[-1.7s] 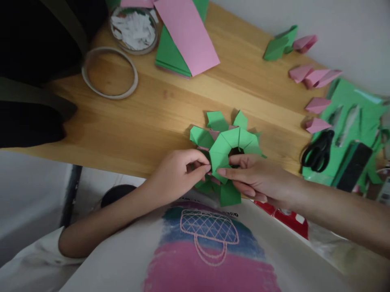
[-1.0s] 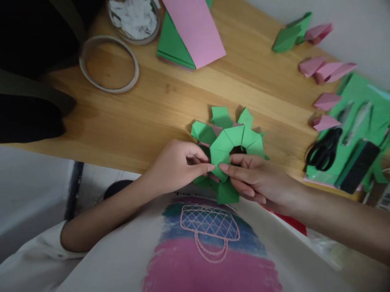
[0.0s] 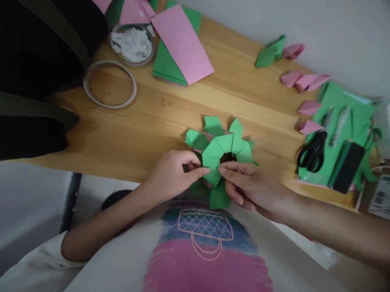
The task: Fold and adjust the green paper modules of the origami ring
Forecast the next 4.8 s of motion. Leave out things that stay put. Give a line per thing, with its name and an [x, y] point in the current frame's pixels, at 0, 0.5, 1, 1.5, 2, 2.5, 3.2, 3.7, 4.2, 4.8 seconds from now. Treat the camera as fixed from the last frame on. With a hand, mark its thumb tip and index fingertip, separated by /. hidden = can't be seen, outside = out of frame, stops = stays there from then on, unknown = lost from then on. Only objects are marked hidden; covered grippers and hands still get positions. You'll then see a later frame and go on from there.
green and pink origami ring: [221, 159] [222, 160] [221, 158] [221, 160] [222, 161] [222, 167] [227, 155] [222, 153] [222, 150] [223, 149]
left hand: [209, 169]/[202, 175] [207, 169]/[201, 183] [204, 168]/[201, 185] [206, 173]/[204, 181] [202, 178]/[202, 173] [202, 168]/[204, 169] [207, 153]/[211, 147] [208, 155]/[208, 156] [208, 152]/[207, 156] [208, 153]/[207, 152]
right hand: [213, 167]/[220, 181] [215, 169]/[218, 179] [215, 169]/[216, 178] [210, 180]/[217, 182] [211, 179]/[217, 184] [229, 171]/[231, 176] [232, 153]/[232, 162] [214, 153]/[228, 162] [211, 152]/[231, 165] [214, 152]/[228, 164]

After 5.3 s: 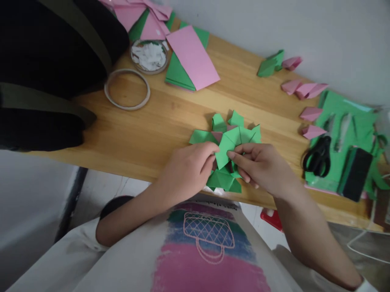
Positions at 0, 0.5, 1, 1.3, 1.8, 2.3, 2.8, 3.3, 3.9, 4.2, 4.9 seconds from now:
green and pink origami ring: [227, 150] [230, 151] [234, 151] [233, 151] [239, 147] [245, 144] [247, 144] [246, 149] [249, 155] [252, 153] [247, 161]
left hand: [210, 156]/[217, 156] [216, 154]/[211, 167] [216, 150]/[206, 164] [216, 150]/[208, 164] [229, 138]/[215, 154] [231, 149]/[218, 161] [221, 171]/[219, 156] [220, 165]/[228, 173] [235, 183]/[229, 186] [242, 178]/[238, 180] [239, 182]/[238, 172]
right hand: [219, 155]/[237, 167] [230, 153]/[233, 170] [227, 153]/[236, 169] [243, 153]/[238, 167] [238, 163]/[231, 158] [241, 158]/[247, 168] [249, 156]/[251, 169] [245, 180]/[245, 174] [254, 190]/[261, 158] [242, 190]/[245, 157] [248, 184]/[244, 184]

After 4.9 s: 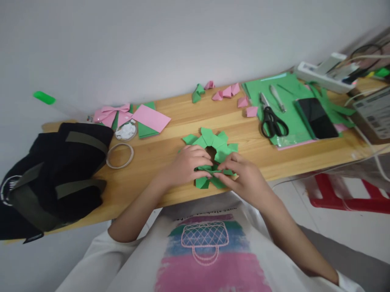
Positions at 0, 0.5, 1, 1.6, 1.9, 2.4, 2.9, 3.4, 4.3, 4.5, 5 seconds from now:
green and pink origami ring: [210, 157] [212, 157] [213, 157] [211, 153] [212, 152] [211, 150] [212, 149] [210, 147] [202, 147] stops
thin white tape roll: [120, 155] [120, 155] [120, 155] [120, 155] [120, 155] [120, 155] [120, 155] [120, 155] [187, 181] [196, 191] [204, 190]
left hand: [214, 174]/[212, 167] [212, 175]/[214, 170] [210, 164]/[207, 167] [212, 165]/[209, 168] [215, 170]/[210, 173] [216, 171]/[213, 173] [214, 164]/[207, 167] [169, 154]/[166, 157] [167, 209]/[161, 192] [178, 212]/[173, 193] [183, 209]/[177, 207]
right hand: [217, 172]/[216, 174] [222, 173]/[218, 166] [221, 157]/[207, 156] [218, 163]/[215, 161] [218, 163]/[215, 161] [219, 162]/[218, 160] [222, 161]/[217, 157] [213, 152]/[219, 150] [182, 170]/[170, 171] [189, 178]/[180, 182] [199, 179]/[189, 185]

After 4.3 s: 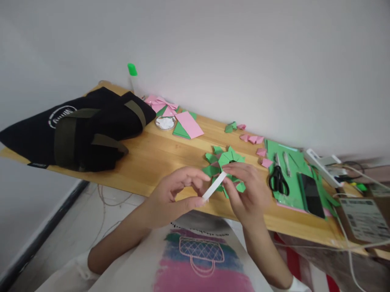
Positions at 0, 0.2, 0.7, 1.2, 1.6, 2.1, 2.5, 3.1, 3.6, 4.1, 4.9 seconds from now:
green and pink origami ring: [224, 165] [224, 165] [224, 165] [224, 165] [224, 165] [224, 165] [224, 165] [224, 165] [224, 165] [224, 165] [236, 169]
thin white tape roll: [214, 187] [218, 200] [225, 203] [214, 191] [218, 195] [216, 200] [209, 208] [217, 200] [211, 216] [165, 165] [154, 143]
left hand: [206, 199]/[210, 183] [208, 207]/[224, 188] [214, 207]/[218, 201] [215, 199]/[227, 168] [215, 203]/[228, 167] [217, 208]/[228, 168] [223, 195]/[225, 170] [225, 196]/[231, 177] [229, 203]/[233, 175] [174, 152]/[167, 135] [226, 192]/[226, 190]
right hand: [223, 176]/[223, 172] [227, 185]/[227, 183] [233, 190]/[233, 189] [229, 194]/[229, 174] [230, 195]/[227, 192] [231, 199]/[220, 198] [226, 198]/[221, 198] [227, 197]/[224, 197] [238, 216]/[232, 214] [275, 215]/[286, 201] [239, 195]/[250, 178]

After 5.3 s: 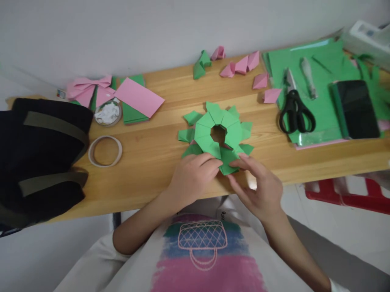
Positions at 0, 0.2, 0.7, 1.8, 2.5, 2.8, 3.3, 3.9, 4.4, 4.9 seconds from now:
green and pink origami ring: [216, 139] [216, 138] [216, 135] [209, 131] [210, 135] [214, 136] [225, 139] [232, 185] [224, 193] [226, 186]
left hand: [218, 164]/[220, 165] [218, 162]/[221, 163] [222, 162]/[219, 166] [205, 154]/[205, 151] [205, 151]/[207, 155] [212, 154]/[212, 158] [224, 136]/[221, 151] [251, 125]/[247, 139] [244, 145]/[237, 163] [236, 140]/[239, 155]
right hand: [230, 171]/[236, 150] [231, 170]/[235, 149] [229, 169]/[244, 147] [218, 147]/[206, 132] [221, 147]/[215, 121] [240, 147]/[244, 126] [245, 159]/[242, 151] unknown

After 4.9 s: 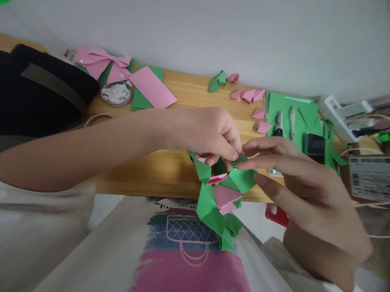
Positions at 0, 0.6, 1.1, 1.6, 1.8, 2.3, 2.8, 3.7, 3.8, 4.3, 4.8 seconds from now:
green and pink origami ring: [222, 191] [223, 190] [225, 188] [224, 186] [226, 186] [226, 184] [227, 183] [227, 182] [227, 182] [226, 178] [224, 180]
left hand: [236, 158]/[237, 170] [229, 169]/[243, 165] [234, 166]/[240, 154] [231, 169]/[237, 158] [231, 163]/[238, 161] [228, 166]/[238, 157] [230, 161]/[240, 156] [231, 158]/[242, 159] [232, 158]/[244, 158] [233, 155]/[247, 143] [235, 161]/[251, 134]
right hand: [253, 177]/[235, 171] [260, 177]/[236, 169] [259, 174]/[240, 158] unknown

